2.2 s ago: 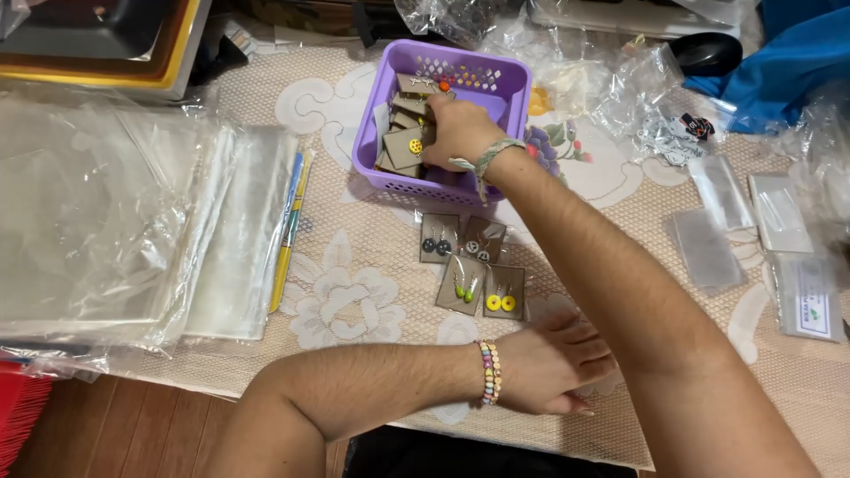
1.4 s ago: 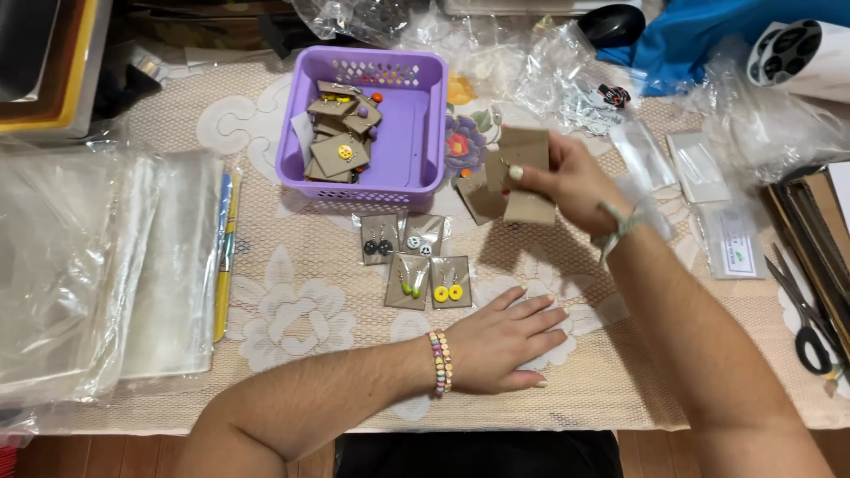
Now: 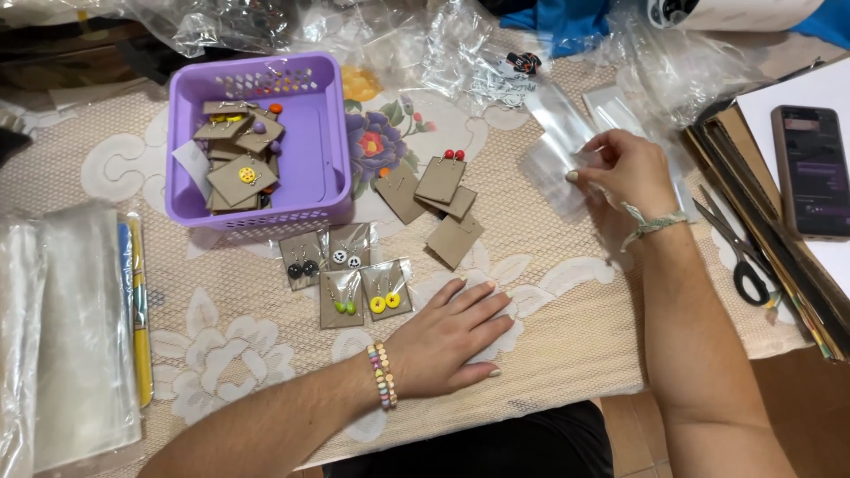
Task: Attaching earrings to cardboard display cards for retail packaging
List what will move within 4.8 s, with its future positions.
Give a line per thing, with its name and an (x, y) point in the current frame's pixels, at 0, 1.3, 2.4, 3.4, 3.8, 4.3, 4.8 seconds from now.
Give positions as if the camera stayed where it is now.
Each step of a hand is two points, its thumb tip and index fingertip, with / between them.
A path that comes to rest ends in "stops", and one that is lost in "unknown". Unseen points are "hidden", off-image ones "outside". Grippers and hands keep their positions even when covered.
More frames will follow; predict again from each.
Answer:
small clear plastic bag: (558, 170) (461, 298) (485, 304) (450, 231) (463, 222) (467, 244) (462, 245)
left hand: (494, 372)/(508, 323) (474, 320)/(421, 263) (471, 315)/(476, 315) (429, 215)/(429, 208) (445, 202)/(437, 192) (469, 226)/(474, 211) (482, 230)/(467, 225)
right hand: (573, 178)/(580, 158) (478, 307)/(469, 305) (810, 245)/(836, 235) (467, 228)/(464, 220) (486, 207)/(488, 197) (473, 230)/(473, 232) (463, 248)/(465, 248)

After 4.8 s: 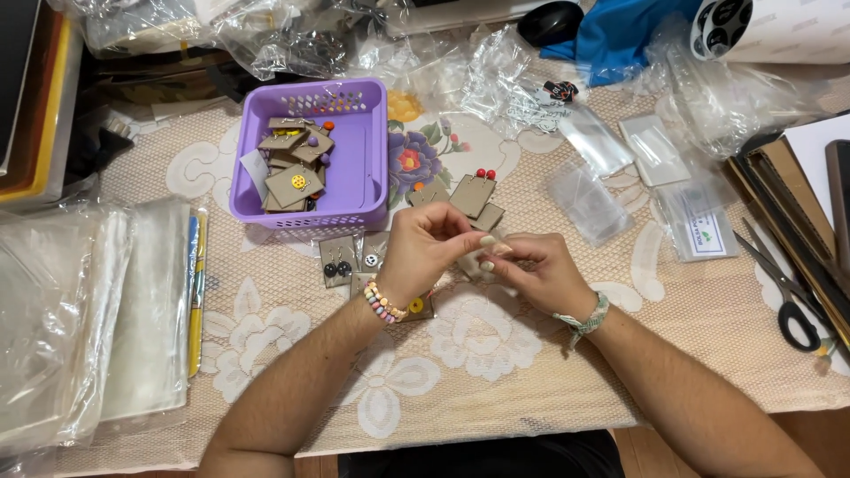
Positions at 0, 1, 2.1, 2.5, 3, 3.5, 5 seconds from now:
cardboard card with dark bead earrings: (471, 264) (471, 264) (471, 264) (471, 264) (475, 254) (475, 263) (520, 230)
small clear plastic bag: (479, 258) (493, 261) (498, 254) (501, 244) (439, 189) (435, 189) (467, 218)
left hand: (497, 243)/(484, 238) (490, 247)/(490, 202) (492, 245)/(488, 233) (485, 238)/(486, 228) (441, 184)/(445, 175) (434, 178)/(440, 170) (462, 206)/(468, 198)
right hand: (481, 261)/(484, 262) (503, 244)/(507, 240) (508, 240)/(518, 231) (519, 228)/(536, 223) (493, 259)/(510, 231) (495, 256)/(491, 247) (538, 227)/(527, 230)

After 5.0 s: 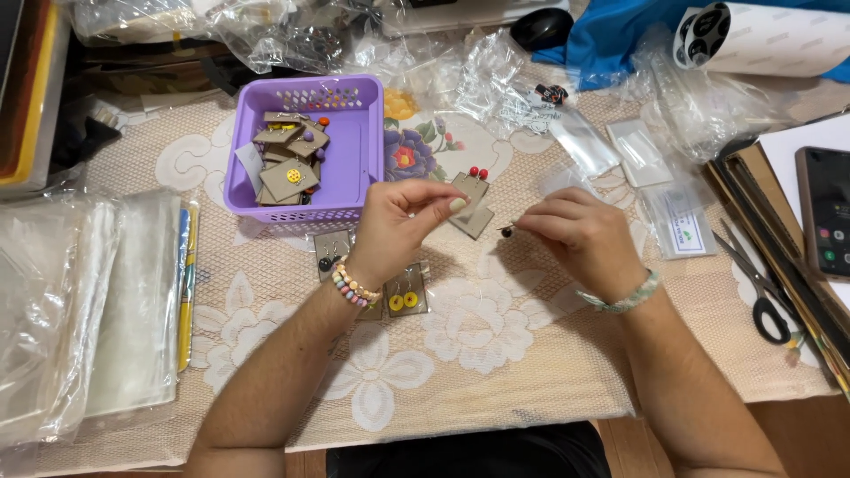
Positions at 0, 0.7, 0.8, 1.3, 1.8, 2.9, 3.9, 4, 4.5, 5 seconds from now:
cardboard card with dark bead earrings: (514, 226) (540, 175) (534, 172) (500, 195) (498, 192) (511, 192) (555, 210) (567, 241) (556, 245) (508, 230)
small clear plastic bag: (465, 212) (472, 223) (477, 228) (481, 242) (477, 239) (468, 235) (476, 240) (471, 253) (464, 251) (461, 241)
left hand: (460, 200)/(465, 193) (470, 213)/(474, 204) (477, 222)/(482, 211) (482, 234)/(488, 224) (469, 227)/(481, 220) (467, 223)/(478, 214) (468, 244)/(466, 230) (468, 254)/(457, 246) (459, 250)/(445, 238) (450, 251)/(450, 236)
right hand: (531, 223)/(521, 226) (570, 165)/(583, 147) (570, 165)/(587, 149) (547, 185)/(570, 173) (540, 182)/(564, 169) (555, 181)/(573, 169) (602, 203)/(615, 179) (598, 232)/(621, 204) (587, 249)/(606, 205) (582, 189)/(569, 205)

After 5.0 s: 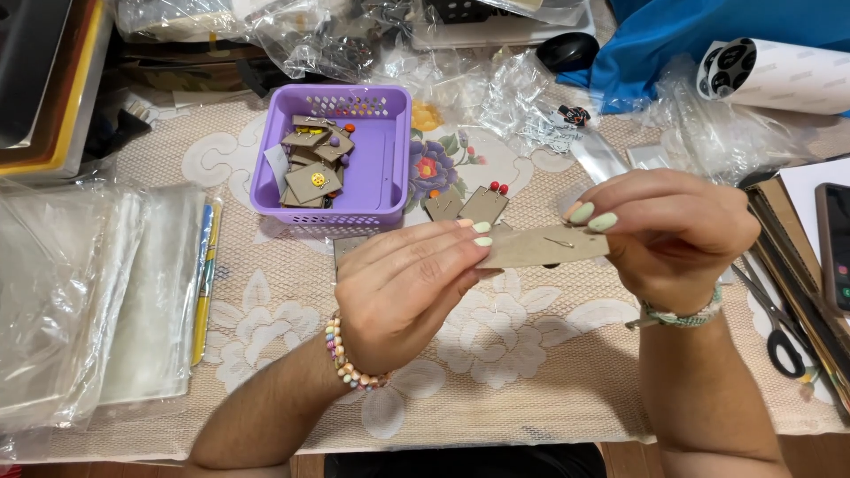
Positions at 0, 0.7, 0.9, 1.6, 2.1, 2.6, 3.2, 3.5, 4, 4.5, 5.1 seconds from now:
cardboard card with dark bead earrings: (542, 247) (522, 226) (512, 228) (506, 225) (480, 229) (479, 231) (487, 244) (494, 243) (495, 254) (489, 260) (493, 261)
small clear plastic bag: (494, 255) (508, 254) (502, 247) (502, 245) (479, 245) (480, 250) (485, 267) (489, 267) (491, 272) (483, 276) (491, 274)
left hand: (482, 264)/(483, 249) (509, 258)/(512, 257) (505, 251)/(516, 248) (504, 248)/(510, 230) (514, 263)/(483, 182) (497, 265)/(504, 191) (498, 284)/(518, 201) (506, 285)/(506, 208) (507, 298)/(520, 203) (498, 299)/(520, 190) (498, 297)/(514, 183)
right hand: (611, 211)/(599, 226) (543, 208)/(547, 198) (533, 213)/(536, 201) (522, 214)/(523, 196) (497, 223)/(496, 204) (498, 245)/(496, 231) (498, 265)/(500, 260) (511, 266)/(518, 268) (505, 285)/(505, 270) (501, 271)/(503, 258) (504, 257)/(511, 252)

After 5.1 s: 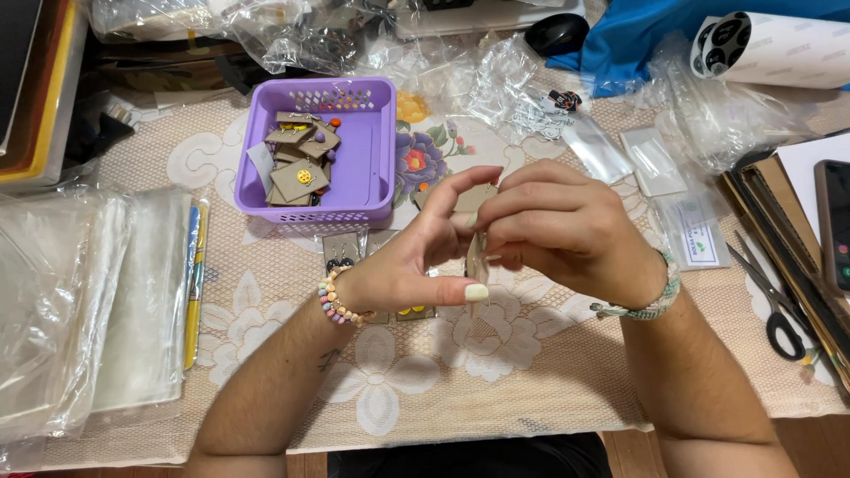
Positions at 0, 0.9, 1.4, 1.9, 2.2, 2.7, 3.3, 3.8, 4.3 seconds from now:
cardboard card with dark bead earrings: (477, 256) (474, 239) (477, 247) (470, 222) (473, 234) (470, 209) (482, 202) stops
small clear plastic bag: (475, 270) (471, 249) (474, 255) (463, 233) (470, 239) (469, 220) (479, 213) stops
left hand: (482, 293)/(497, 174) (457, 255)/(497, 180) (455, 257)/(503, 190) (446, 216)/(504, 196) (456, 221)/(504, 184) (483, 238)/(476, 170) (488, 252)/(480, 176) (486, 253)/(483, 176) (486, 256)/(487, 173)
right hand: (487, 252)/(495, 246) (500, 247)/(501, 216) (508, 251)/(513, 244) (515, 214)/(498, 203) (516, 230)/(504, 220) (505, 216)/(504, 199) (508, 197)/(517, 173) (509, 196)/(529, 167) (509, 193)/(530, 171)

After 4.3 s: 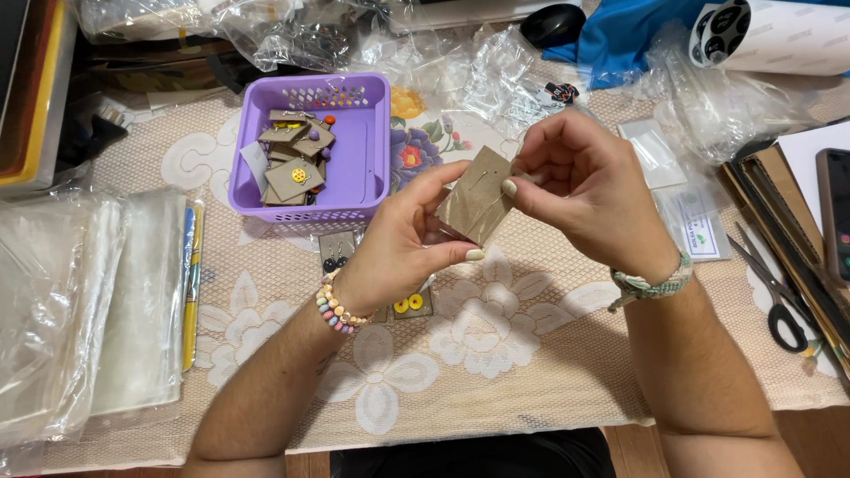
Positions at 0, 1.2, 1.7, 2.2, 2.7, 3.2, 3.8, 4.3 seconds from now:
cardboard card with dark bead earrings: (478, 198) (456, 211) (459, 221) (461, 218) (462, 213) (464, 214) (454, 250) (485, 208)
small clear plastic bag: (475, 207) (460, 218) (462, 224) (462, 221) (463, 217) (465, 217) (454, 250) (485, 213)
left hand: (482, 252)/(481, 167) (469, 224)/(466, 149) (462, 209)/(468, 188) (452, 212)/(453, 211) (458, 219)/(466, 226) (456, 213)/(462, 219) (449, 204)/(458, 211) (463, 241)/(492, 191)
right hand: (504, 188)/(525, 165) (490, 219)/(473, 190) (475, 218)/(467, 210) (475, 219)/(463, 204) (479, 202)/(469, 194) (478, 208)/(473, 181) (478, 263)/(465, 233) (499, 184)/(510, 175)

